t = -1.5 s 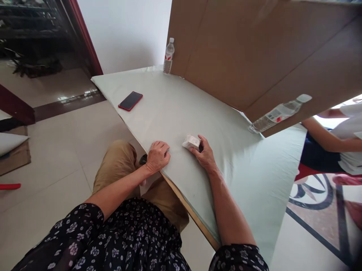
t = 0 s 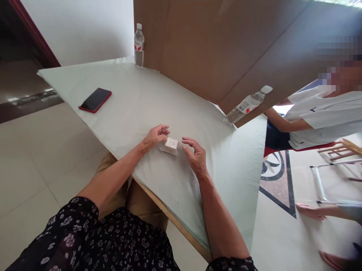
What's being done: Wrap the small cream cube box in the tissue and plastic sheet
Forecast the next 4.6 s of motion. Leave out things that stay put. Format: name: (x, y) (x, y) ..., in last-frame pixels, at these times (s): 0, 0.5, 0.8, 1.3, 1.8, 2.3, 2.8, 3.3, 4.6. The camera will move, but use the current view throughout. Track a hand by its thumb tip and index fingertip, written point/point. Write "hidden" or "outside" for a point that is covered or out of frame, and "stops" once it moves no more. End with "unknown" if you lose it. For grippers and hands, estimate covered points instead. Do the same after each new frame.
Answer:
small cream cube box: (171, 145) (170, 143) (172, 144) (169, 147) (168, 142) (171, 141) (170, 136) stops
translucent white wrapping sheet: (169, 147) (170, 145) (173, 143) (174, 144) (171, 139) (172, 139) (172, 139) (172, 139) (172, 133)
left hand: (165, 137)/(169, 127) (167, 143)/(173, 133) (171, 146)/(173, 130) (173, 138)/(176, 136) (168, 135)/(170, 131) (168, 138)/(171, 130) (162, 130)/(163, 127) (165, 133)/(166, 126) (161, 136)/(161, 122)
right hand: (184, 145)/(182, 142) (175, 140)/(172, 143) (181, 129)/(178, 131) (188, 120)/(186, 123) (174, 132)/(181, 138) (178, 134)/(180, 138) (185, 133)/(186, 137) (181, 124)/(180, 129) (181, 131)/(180, 126)

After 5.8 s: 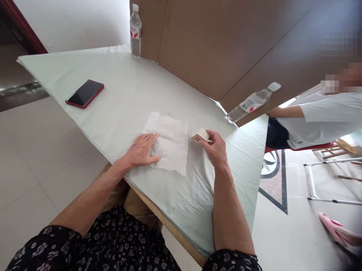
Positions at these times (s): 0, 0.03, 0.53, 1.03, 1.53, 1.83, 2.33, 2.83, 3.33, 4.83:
small cream cube box: (201, 136) (203, 139) (204, 143) (204, 143) (204, 142) (173, 140) (167, 142) (167, 142) (167, 142) (166, 151)
left hand: (158, 156)/(161, 135) (158, 156)/(160, 135) (154, 153)/(160, 135) (150, 155)/(159, 136) (151, 153)/(159, 134) (152, 154)/(160, 133) (152, 155)/(160, 134) (152, 155)/(161, 136) (151, 154)/(154, 155) (162, 148)/(158, 151)
right hand: (198, 142)/(201, 133) (201, 142)/(204, 134) (168, 149)/(169, 137) (163, 155)/(167, 139) (202, 146)/(206, 137) (174, 144)/(177, 133) (169, 148)/(170, 135) (170, 148)/(172, 134) (169, 161)/(166, 163) (170, 148)/(173, 151)

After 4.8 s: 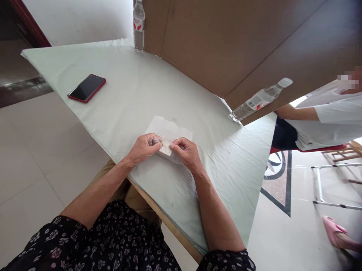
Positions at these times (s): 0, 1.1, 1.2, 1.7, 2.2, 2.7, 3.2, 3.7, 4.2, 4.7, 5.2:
translucent white wrapping sheet: (169, 139) (166, 136) (166, 136) (169, 135) (175, 138) (177, 144) (176, 142) (176, 140) (172, 136) stops
left hand: (162, 144)/(158, 147) (149, 138)/(142, 131) (150, 139)/(142, 135) (150, 142)/(144, 142) (160, 143)/(163, 144) (162, 148)/(167, 147) (163, 149)/(167, 148) (165, 151)/(168, 148) (166, 150)/(169, 149) (168, 150)/(169, 135) (166, 149)/(173, 133)
right hand: (170, 144)/(173, 148) (163, 152)/(160, 148) (164, 152)/(161, 148) (163, 151)/(161, 148) (167, 156)/(163, 150) (190, 146)/(189, 148) (179, 151)/(188, 139) (177, 146)/(187, 134) (172, 145)/(183, 132) (173, 153)/(172, 135) (179, 144)/(181, 130)

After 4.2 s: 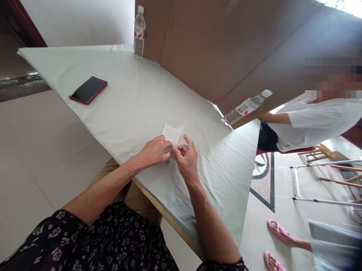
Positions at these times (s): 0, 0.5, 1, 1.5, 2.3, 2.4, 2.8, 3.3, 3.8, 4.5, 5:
translucent white wrapping sheet: (173, 138) (171, 138) (171, 140) (171, 139) (170, 138) (170, 139) (171, 136) (172, 144) (167, 155) (171, 144) (170, 145)
left hand: (167, 151)/(169, 151) (169, 151)/(170, 138) (167, 151)/(173, 136) (168, 150)/(171, 147) (167, 150)/(169, 149) (167, 151)/(169, 149) (167, 150)/(169, 148) (166, 149)/(166, 144) (159, 155)/(166, 148) (169, 142)/(164, 144) (170, 149)/(172, 135)
right hand: (173, 147)/(183, 134) (174, 154)/(173, 137) (179, 146)/(181, 133) (179, 138)/(182, 133) (173, 130)/(174, 134) (172, 131)/(173, 133) (171, 130)/(171, 129) (172, 141)/(172, 140) (168, 162)/(168, 152) (174, 143)/(171, 144) (170, 150)/(172, 138)

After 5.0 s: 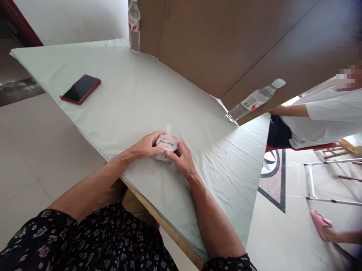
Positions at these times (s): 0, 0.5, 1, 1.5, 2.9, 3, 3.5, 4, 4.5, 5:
small cream cube box: (166, 148) (164, 148) (165, 149) (166, 147) (167, 151) (166, 150) (162, 148) (166, 147) (170, 142) (169, 143)
left hand: (165, 149)/(168, 134) (165, 150)/(165, 128) (165, 153)/(166, 128) (166, 150)/(167, 129) (166, 144)/(166, 129) (166, 143)/(166, 129) (162, 136)/(164, 129) (162, 137)/(164, 128) (155, 134)/(156, 123) (163, 149)/(165, 125)
right hand: (165, 151)/(169, 137) (169, 149)/(170, 140) (167, 150)/(168, 142) (171, 151)/(177, 133) (170, 130)/(172, 124) (170, 133)/(172, 126) (168, 147)/(160, 142) (162, 155)/(166, 134) (171, 149)/(183, 128) (168, 150)/(177, 130)

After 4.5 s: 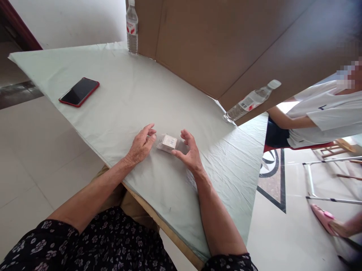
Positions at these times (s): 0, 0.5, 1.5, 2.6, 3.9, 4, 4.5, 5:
small cream cube box: (169, 143) (168, 144) (165, 148) (164, 147) (159, 155) (159, 155) (163, 154) (164, 150)
left hand: (154, 135)/(154, 125) (161, 151)/(163, 126) (157, 153)/(162, 128) (159, 153)/(163, 129) (162, 140)/(165, 135) (162, 141)/(164, 134) (162, 143)/(163, 132) (148, 135)/(146, 138)
right hand: (170, 151)/(182, 129) (167, 151)/(175, 132) (165, 155)/(171, 135) (169, 140)/(166, 143) (187, 118)/(184, 116) (178, 129)/(176, 127) (172, 139)/(176, 150) (185, 138)/(182, 142)

